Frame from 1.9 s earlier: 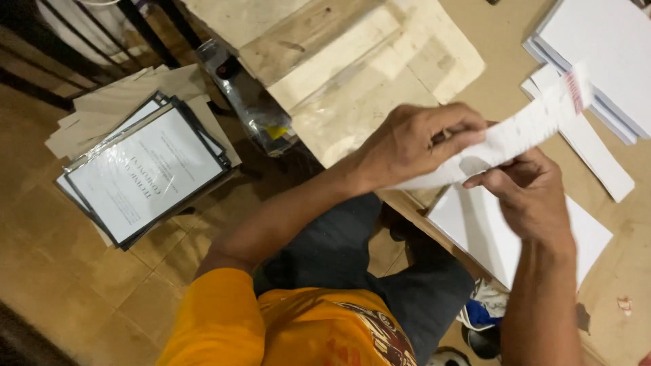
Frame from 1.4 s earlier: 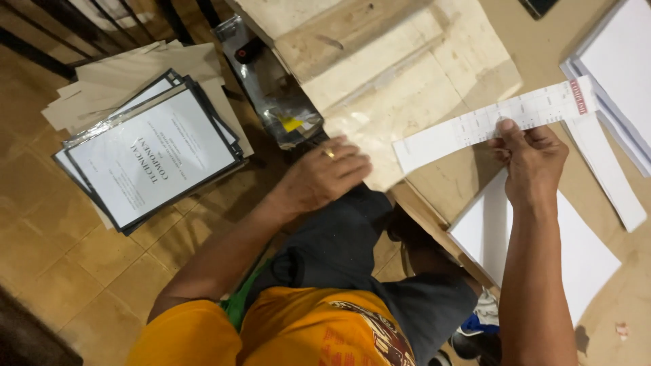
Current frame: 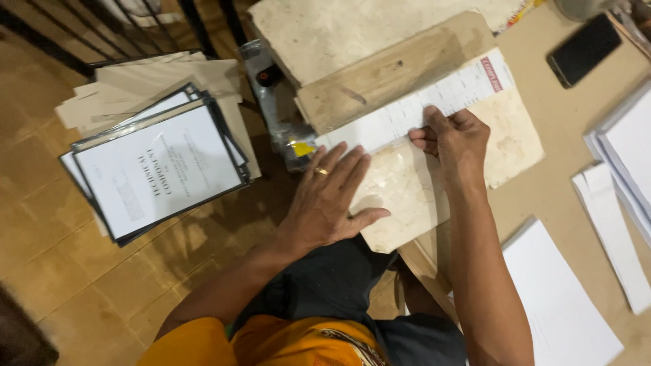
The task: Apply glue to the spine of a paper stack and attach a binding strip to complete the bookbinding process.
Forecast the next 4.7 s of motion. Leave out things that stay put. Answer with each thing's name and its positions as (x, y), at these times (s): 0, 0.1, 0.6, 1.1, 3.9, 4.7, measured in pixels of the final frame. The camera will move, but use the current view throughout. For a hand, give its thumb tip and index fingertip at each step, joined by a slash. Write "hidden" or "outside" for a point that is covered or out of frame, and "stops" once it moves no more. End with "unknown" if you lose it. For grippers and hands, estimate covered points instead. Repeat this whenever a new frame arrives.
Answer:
white paper binding strip with red print: (409, 113) (406, 114) (393, 118) (391, 118) hidden (387, 93)
glue brush with yellow and blue handle: hidden hidden hidden hidden outside (569, 109)
left hand: (390, 213)/(369, 158) (390, 213)/(370, 157) (400, 201)/(377, 147) (410, 185)/(377, 134) (311, 108)/(334, 97) (401, 153)/(370, 112)
right hand: (430, 109)/(427, 116) (450, 97)/(453, 105) (470, 87)/(477, 82) (470, 84)/(477, 81) outside (520, 108)/(529, 97)

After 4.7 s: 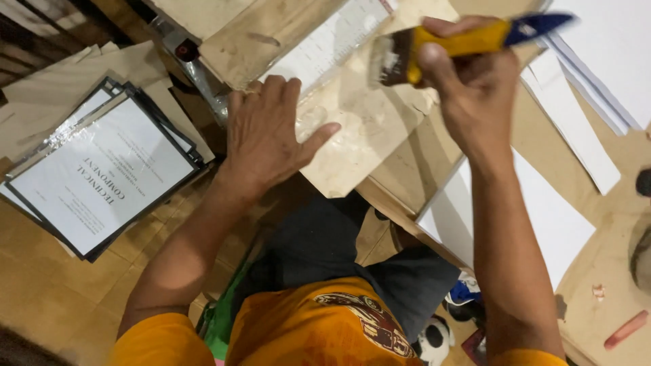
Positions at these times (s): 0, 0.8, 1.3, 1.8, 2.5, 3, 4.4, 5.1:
glue brush with yellow and blue handle: (468, 43) outside outside (319, 40) (330, 37) (329, 37) (376, 75) outside
left hand: (335, 125)/(297, 88) (324, 121)/(285, 95) (321, 119)/(285, 99) outside/(325, 4) (340, 21)/(341, 16) (329, 37)/(347, 32) (299, 11)/(322, 14) (232, 107)/(240, 97)
right hand: (426, 52)/(437, 36) outside outside (316, 50)/(308, 37) (327, 48)/(321, 33) (323, 51)/(318, 42) (336, 96)/(334, 95) outside

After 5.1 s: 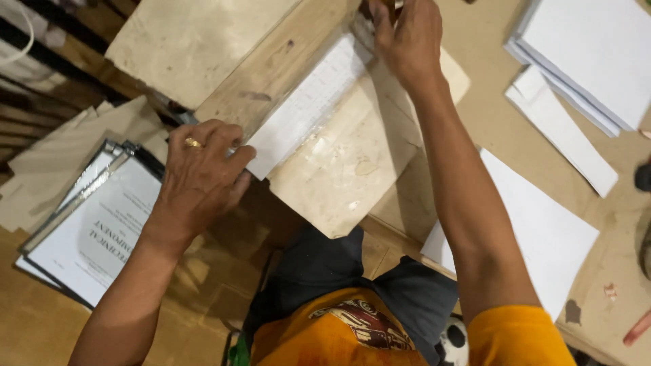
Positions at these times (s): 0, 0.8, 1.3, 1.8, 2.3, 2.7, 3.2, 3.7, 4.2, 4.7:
white paper binding strip with red print: (310, 102) hidden hidden hidden (550, 273) (472, 311) (473, 294) (471, 290) (467, 290) (465, 287)
glue brush with yellow and blue handle: (384, 8) outside outside stops
right hand: (379, 7)/outside outside outside (517, 337)/(582, 289) (549, 359)/(559, 365) (533, 353)/(533, 350) (536, 337)/(534, 338) (536, 335)/(534, 335) (520, 333)/(526, 334) (539, 335)/(538, 335)

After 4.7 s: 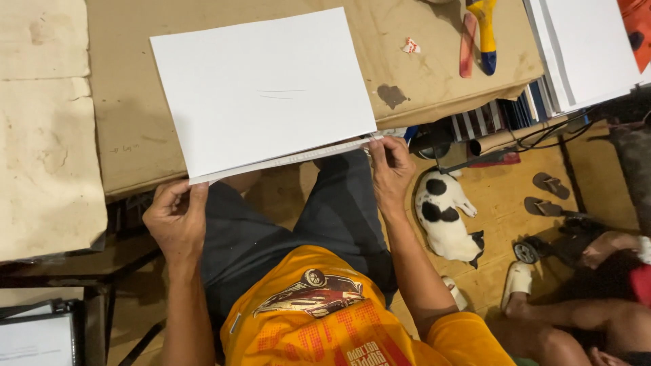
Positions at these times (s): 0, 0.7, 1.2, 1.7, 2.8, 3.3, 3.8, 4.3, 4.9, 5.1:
white paper binding strip with red print: (287, 161) (283, 157) (281, 158) (233, 169) (264, 158) (286, 152) (281, 147) (288, 149) (257, 151) (234, 156)
left hand: (201, 181)/(197, 183) (199, 181)/(191, 184) (195, 178)/(173, 146) (203, 176)/(168, 131) (202, 173)/(168, 131) (228, 192)/(232, 182) (226, 190)/(235, 174) (232, 174)/(236, 159) (211, 171)/(212, 151) (215, 170)/(213, 145)
right hand: (375, 139)/(375, 140) (369, 132)/(372, 136) (359, 136)/(368, 123) (250, 167)/(238, 148) (335, 145)/(316, 124) (335, 175)/(332, 164) (343, 155)/(342, 143) (355, 140)/(342, 134) (276, 168)/(264, 161) (255, 163)/(246, 160)

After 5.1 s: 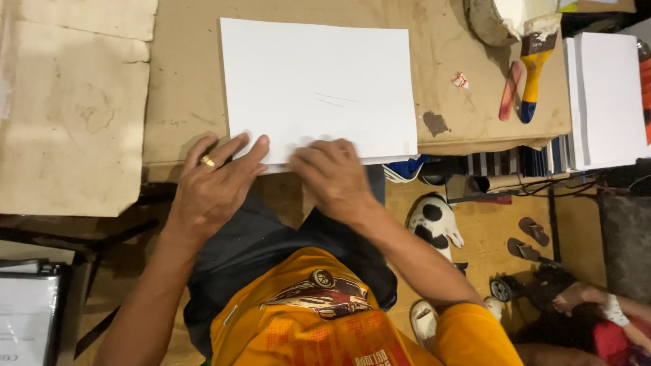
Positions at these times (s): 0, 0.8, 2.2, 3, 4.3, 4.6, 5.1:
white paper binding strip with red print: (285, 158) (351, 166) (248, 187) (327, 207) (322, 118) stops
white paper stack with pencil marks: (319, 94) (319, 94) (292, 138) (431, 95) (318, 57) stops
left hand: (262, 167)/(270, 143) (249, 170)/(247, 135) (328, 212)/(352, 209) unknown
right hand: (302, 167)/(293, 162) (278, 177)/(274, 168) (376, 192)/(364, 174) (475, 193)/(496, 205) (402, 119)/(422, 98) (398, 118)/(419, 100) (401, 115)/(414, 102)

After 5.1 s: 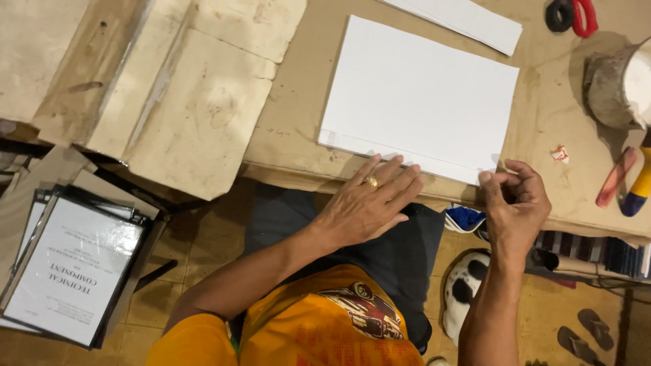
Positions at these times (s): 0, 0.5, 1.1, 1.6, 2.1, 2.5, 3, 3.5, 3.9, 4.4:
left hand: (407, 214)/(421, 179) (413, 209)/(435, 170) (383, 199)/(397, 165) (348, 190)/(360, 151) (355, 190)/(373, 144) (353, 186)/(385, 144) (337, 196)/(348, 123) (351, 206)/(334, 124) (332, 167)/(323, 96) (333, 145)/(341, 104)
right hand: (486, 171)/(504, 162) (529, 184)/(534, 177) (427, 194)/(446, 169) (429, 194)/(450, 168) (429, 191)/(454, 165) (380, 185)/(403, 156) (437, 177)/(472, 147) (405, 194)/(408, 152) (453, 180)/(484, 155) (379, 162)/(380, 156)

